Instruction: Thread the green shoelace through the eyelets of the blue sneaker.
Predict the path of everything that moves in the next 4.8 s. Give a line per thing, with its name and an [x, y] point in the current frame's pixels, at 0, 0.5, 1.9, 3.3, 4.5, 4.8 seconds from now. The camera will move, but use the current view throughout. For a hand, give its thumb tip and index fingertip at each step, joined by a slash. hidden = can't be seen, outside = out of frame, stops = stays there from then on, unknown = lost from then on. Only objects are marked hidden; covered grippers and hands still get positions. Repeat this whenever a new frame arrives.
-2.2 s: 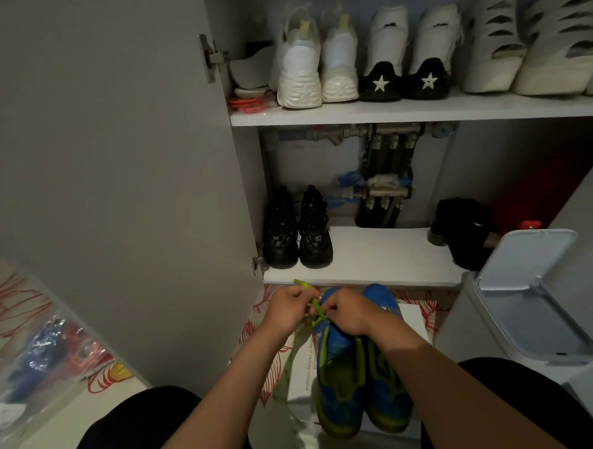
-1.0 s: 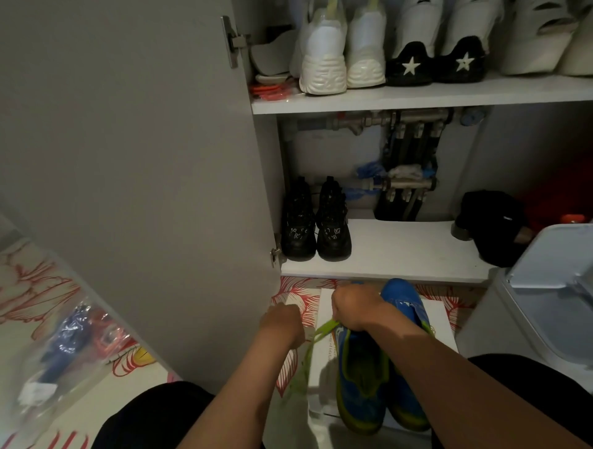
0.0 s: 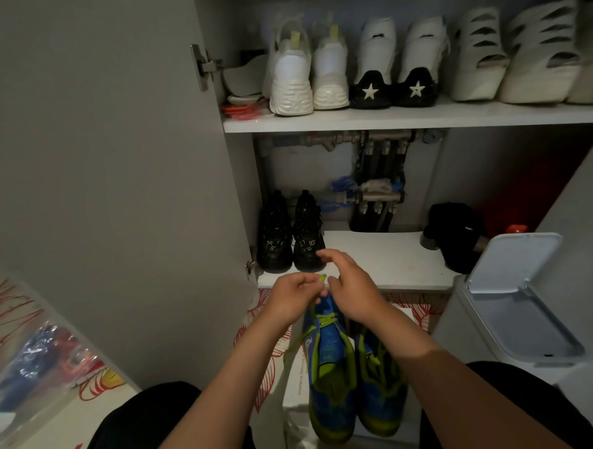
green shoelace: [323, 298] [329, 298] [315, 286] [330, 319] [338, 322] [340, 323]
left hand: [321, 285]/[324, 281] [311, 291]/[314, 294] [264, 270]/[273, 275] [317, 306]/[320, 313] [329, 322]/[329, 326] [334, 319]/[330, 328]
right hand: [332, 278]/[317, 254] [340, 305]/[341, 306] [353, 304]/[362, 317] [339, 326]/[351, 325] [350, 328]/[351, 331] [352, 322]/[354, 330]

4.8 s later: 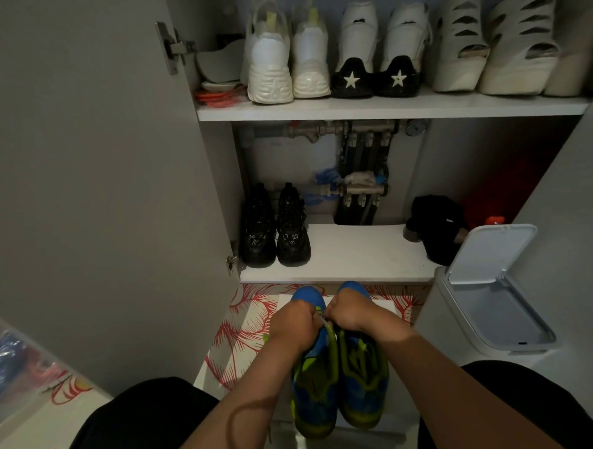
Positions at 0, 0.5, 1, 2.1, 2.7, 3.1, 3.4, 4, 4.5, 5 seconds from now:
green shoelace: [322, 318] [317, 319] [339, 291] [331, 283] [319, 284] [317, 292] [331, 285] [323, 278] [321, 296] [322, 298]
left hand: [315, 314]/[312, 323] [312, 324]/[313, 317] [329, 309]/[333, 313] [331, 304]/[336, 308] [319, 266]/[318, 277] [312, 325]/[312, 297] [310, 334]/[314, 301] [327, 299]/[325, 312] [310, 308]/[314, 292] [298, 293]/[295, 267]
right hand: [334, 317]/[335, 325] [335, 311]/[333, 322] [353, 272]/[348, 278] [337, 260]/[332, 260] [322, 294]/[329, 309] [328, 275]/[328, 291] [335, 257]/[331, 266] [332, 273]/[328, 280] [322, 303]/[329, 314] [317, 273]/[314, 283]

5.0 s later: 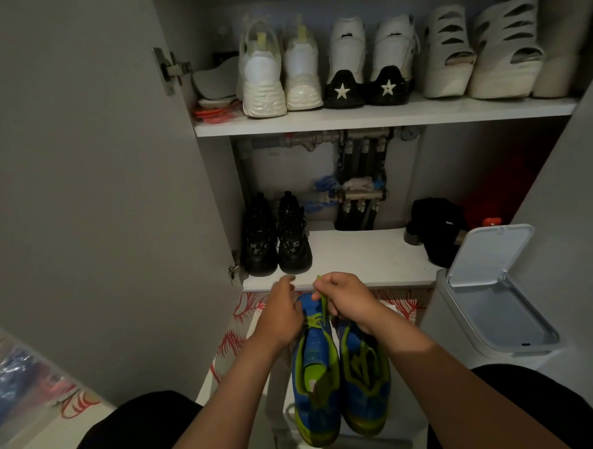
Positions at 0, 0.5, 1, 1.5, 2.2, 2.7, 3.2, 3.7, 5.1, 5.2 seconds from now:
green shoelace: [322, 305] [311, 293] [301, 301] [303, 314] [301, 296] [305, 315] [304, 316] [308, 314] [300, 327] [299, 327]
left hand: [298, 300]/[294, 275] [305, 275]/[311, 290] [296, 290]/[289, 303] [293, 304]/[299, 296] [272, 300]/[271, 311] [297, 291]/[295, 304] [291, 299]/[289, 310] [303, 302]/[298, 315] [287, 343]/[295, 346] [288, 342]/[296, 344]
right hand: [316, 280]/[313, 290] [314, 289]/[306, 292] [302, 293]/[302, 302] [312, 297]/[313, 305] [338, 286]/[337, 295] [302, 292]/[301, 299] [328, 294]/[311, 276] [309, 298]/[303, 296] [316, 325]/[317, 331] [317, 326]/[318, 332]

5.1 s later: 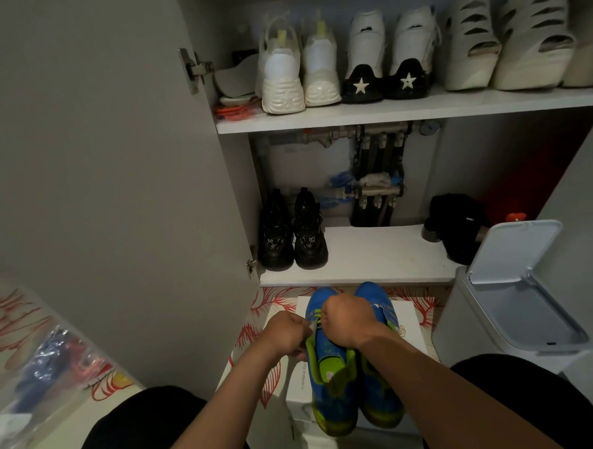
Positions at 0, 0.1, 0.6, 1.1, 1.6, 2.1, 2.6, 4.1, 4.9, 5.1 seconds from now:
green shoelace: [317, 320] [316, 320] [314, 320] [304, 319] [296, 307] [293, 305] [304, 314] [295, 337] [299, 335] [302, 310]
left hand: [305, 335]/[312, 338] [306, 334]/[313, 336] [314, 322]/[311, 336] [280, 303]/[286, 309] [287, 316]/[293, 308] [270, 282]/[275, 293] [289, 312]/[297, 304] [260, 329]/[256, 318] [287, 333]/[297, 336] [291, 301]/[301, 297]
right hand: [333, 318]/[334, 324] [334, 319]/[335, 325] [321, 320]/[329, 328] [324, 316]/[319, 320] [291, 300]/[293, 308] [302, 299]/[299, 301] [290, 292]/[292, 295] [306, 317]/[311, 320] [291, 309]/[286, 298] [295, 295]/[295, 290]

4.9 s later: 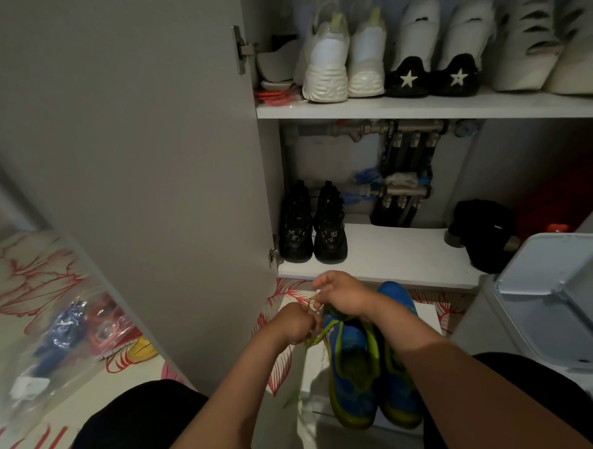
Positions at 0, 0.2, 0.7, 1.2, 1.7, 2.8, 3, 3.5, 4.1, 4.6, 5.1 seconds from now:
green shoelace: [322, 328] [329, 302] [339, 290] [360, 278] [345, 272] [354, 307] [359, 313] [353, 311] [359, 311] stops
left hand: [310, 324]/[320, 329] [318, 293]/[328, 290] [339, 250]/[348, 244] [353, 272]/[354, 286] [305, 257]/[309, 264] [350, 297]/[346, 275] [358, 298]/[365, 264] [337, 294]/[340, 303] [354, 312]/[348, 322] [355, 311]/[348, 320] [359, 326]/[355, 327]
right hand: [317, 301]/[312, 289] [323, 287]/[323, 282] [363, 268]/[358, 246] [361, 282]/[362, 288] [370, 288]/[380, 297] [360, 296]/[364, 304] [352, 297]/[368, 303] [354, 316]/[377, 318] [369, 318]/[374, 327] [362, 311]/[377, 325] [376, 321]/[372, 329]

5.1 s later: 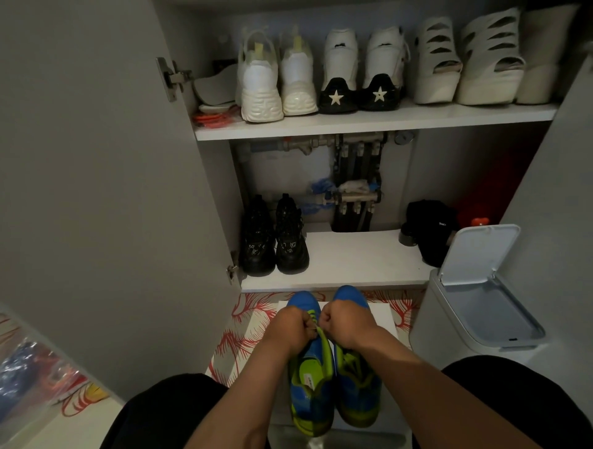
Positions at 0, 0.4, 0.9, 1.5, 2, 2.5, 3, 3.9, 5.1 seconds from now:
green shoelace: [315, 321] [321, 318] [327, 290] [330, 290] [320, 296] [318, 300] [317, 311] [277, 302] [306, 314]
left hand: [313, 332]/[310, 334] [309, 317]/[319, 315] [328, 289]/[330, 297] [322, 317]/[327, 317] [320, 274]/[325, 277] [301, 330]/[310, 311] [299, 278]/[308, 264] [250, 304]/[258, 304] [298, 293]/[301, 282]
right hand: [330, 325]/[326, 334] [336, 305]/[333, 311] [337, 306]/[330, 303] [328, 276]/[332, 291] [322, 310]/[325, 320] [324, 292]/[318, 304] [312, 277]/[309, 294] [298, 297]/[296, 309] [309, 295]/[311, 304]

